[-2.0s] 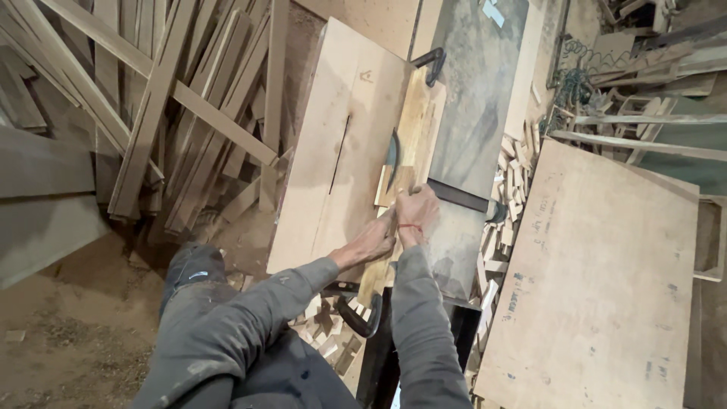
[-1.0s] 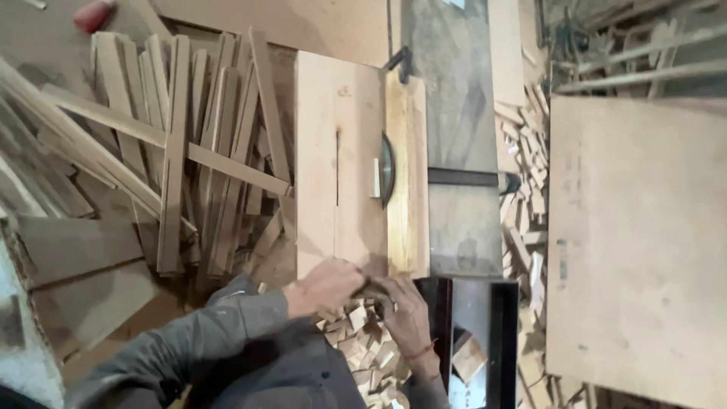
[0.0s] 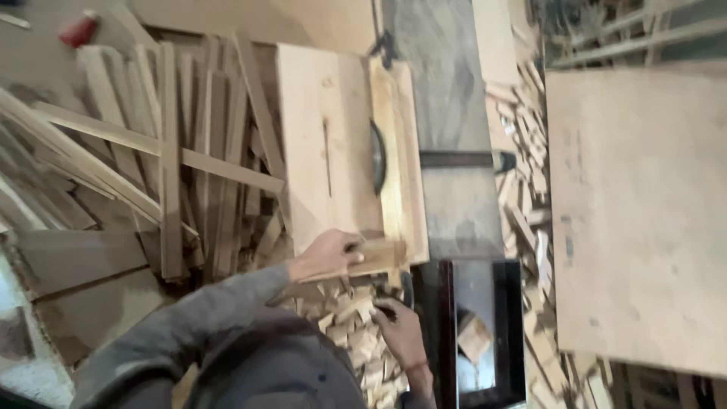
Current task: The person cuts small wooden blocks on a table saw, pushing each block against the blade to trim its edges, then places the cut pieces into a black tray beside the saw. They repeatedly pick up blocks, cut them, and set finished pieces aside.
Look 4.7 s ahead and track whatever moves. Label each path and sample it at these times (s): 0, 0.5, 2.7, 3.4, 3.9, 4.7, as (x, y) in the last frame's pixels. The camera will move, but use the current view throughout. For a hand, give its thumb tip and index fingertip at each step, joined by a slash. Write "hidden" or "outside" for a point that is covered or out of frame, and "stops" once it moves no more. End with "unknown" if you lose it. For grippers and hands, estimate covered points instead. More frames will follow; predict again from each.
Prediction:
small wooden block: (373, 256) (394, 244) hidden (394, 180) (392, 175) (387, 144)
left hand: (360, 255)/(358, 252) (373, 258)/(372, 239) (392, 212)/(389, 196) (407, 222)/(402, 190) (409, 224)/(397, 182) (358, 250)/(361, 238)
right hand: (373, 311)/(375, 303) (401, 248)/(413, 242) unknown

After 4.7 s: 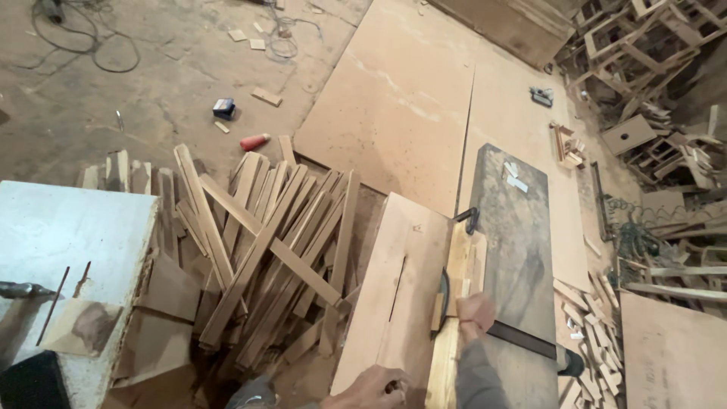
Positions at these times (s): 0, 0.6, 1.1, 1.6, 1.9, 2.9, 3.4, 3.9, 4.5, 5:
small wooden block: (454, 298) outside (413, 358) (435, 405) (445, 380) (452, 342) (452, 339) (455, 332) (462, 318) (420, 363)
left hand: (399, 392)/(405, 381) outside (400, 356)/(411, 356) (408, 394)/(409, 377) outside/(444, 380) (455, 378)/(455, 345) (454, 390)/(456, 346) (463, 382)/(462, 340) (458, 375)/(466, 342) (408, 368)/(408, 366)
right hand: (456, 285)/(463, 288) outside outside outside/(457, 408) (451, 390)/(460, 394) (455, 350)/(467, 354) (460, 343)/(469, 344) (462, 338)/(473, 340) (463, 321)/(476, 323) outside

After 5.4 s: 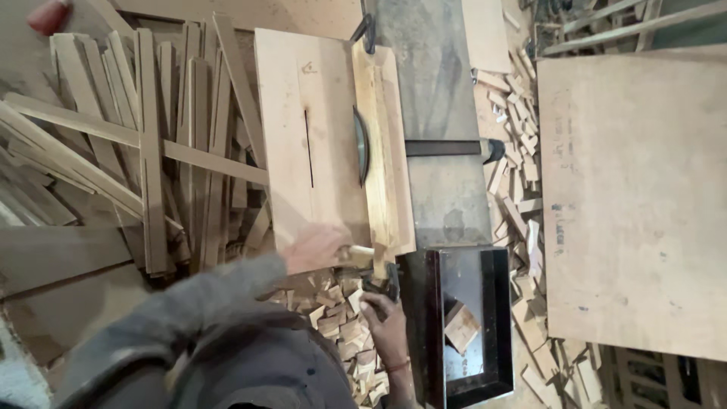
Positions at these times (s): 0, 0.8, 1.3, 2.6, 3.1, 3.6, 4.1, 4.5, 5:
small wooden block: (357, 256) (382, 212) (380, 205) (378, 173) (378, 169) (376, 151) (375, 248) (340, 181) (405, 374)
left hand: (348, 249)/(353, 246) (378, 244)/(379, 214) (388, 247)/(382, 213) (392, 215)/(384, 181) (394, 217)/(384, 177) (395, 201)/(389, 170) (361, 246)/(361, 223) (331, 198)/(341, 186) (373, 341)/(385, 317)
right hand: (360, 305)/(362, 296) (391, 213)/(400, 213) (388, 211)/(398, 212) (388, 177)/(396, 178) (388, 171)/(397, 171) (383, 154)/(394, 155) (393, 253)/(397, 244) (396, 312)/(399, 303) (451, 312)/(475, 325)

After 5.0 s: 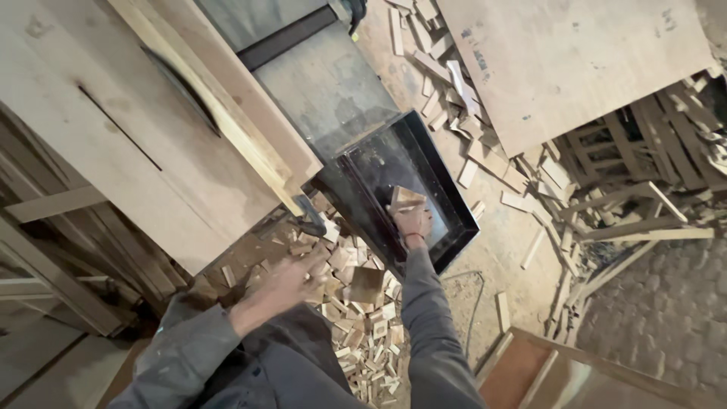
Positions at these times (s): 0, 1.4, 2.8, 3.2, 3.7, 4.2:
small wooden block with pale edge: (407, 201) (274, 221) (245, 145) (226, 128) (215, 116) (209, 108)
left hand: (321, 276)/(321, 248) (281, 248)/(266, 217) (276, 183)/(261, 161) (258, 165)/(244, 139) (256, 150)/(237, 119) (259, 145)/(235, 111)
right hand: (392, 200)/(420, 198) (299, 228)/(295, 207) (269, 143)/(280, 138) (251, 126)/(266, 122) (240, 110)/(251, 106) (232, 98)/(244, 93)

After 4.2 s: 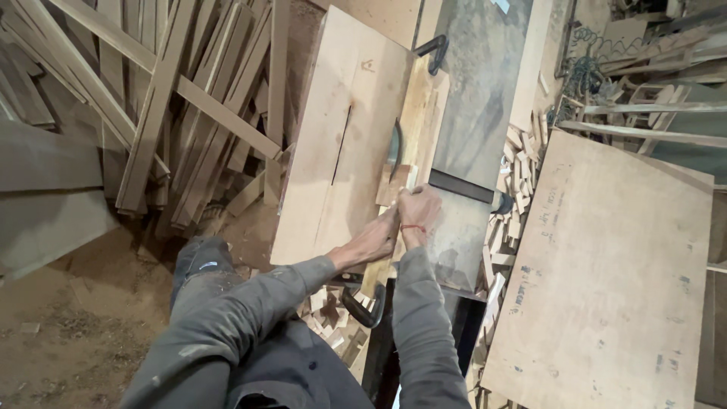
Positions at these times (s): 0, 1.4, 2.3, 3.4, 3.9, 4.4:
small wooden block with pale edge: (395, 185) (361, 256) (341, 272) (378, 239) (386, 210) (389, 196)
left hand: (394, 230)/(403, 199) (347, 270)/(358, 240) (323, 271)/(324, 271) (368, 273)/(378, 241) (378, 246)/(386, 211) (388, 231)/(394, 191)
right hand: (404, 188)/(411, 192) (377, 280)/(381, 268) (356, 303)/(369, 293) (385, 245)/(392, 249) (391, 215)/(399, 221) (396, 199)/(404, 204)

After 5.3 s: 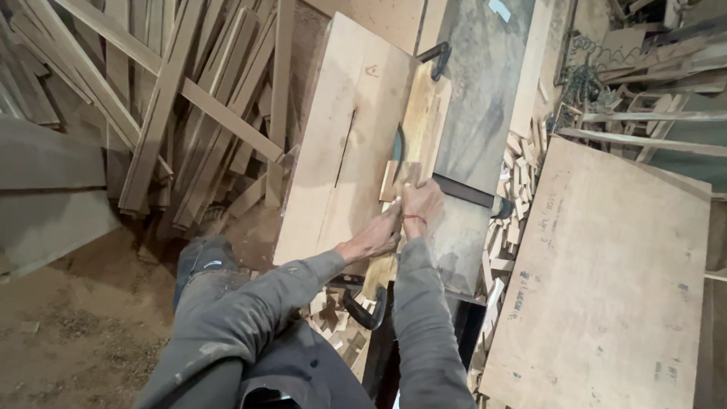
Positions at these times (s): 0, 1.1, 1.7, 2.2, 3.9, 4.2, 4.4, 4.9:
small wooden block with pale edge: (400, 181) (356, 276) (359, 185) (355, 252) hidden hidden (390, 218) (392, 206)
left hand: (400, 227)/(406, 193) (342, 281)/(350, 272) (348, 185)/(347, 179) (334, 245)/(336, 248) unknown
right hand: (408, 183)/(417, 188) (371, 291)/(367, 284) (367, 322)/(377, 308) (354, 301)/(360, 289) unknown

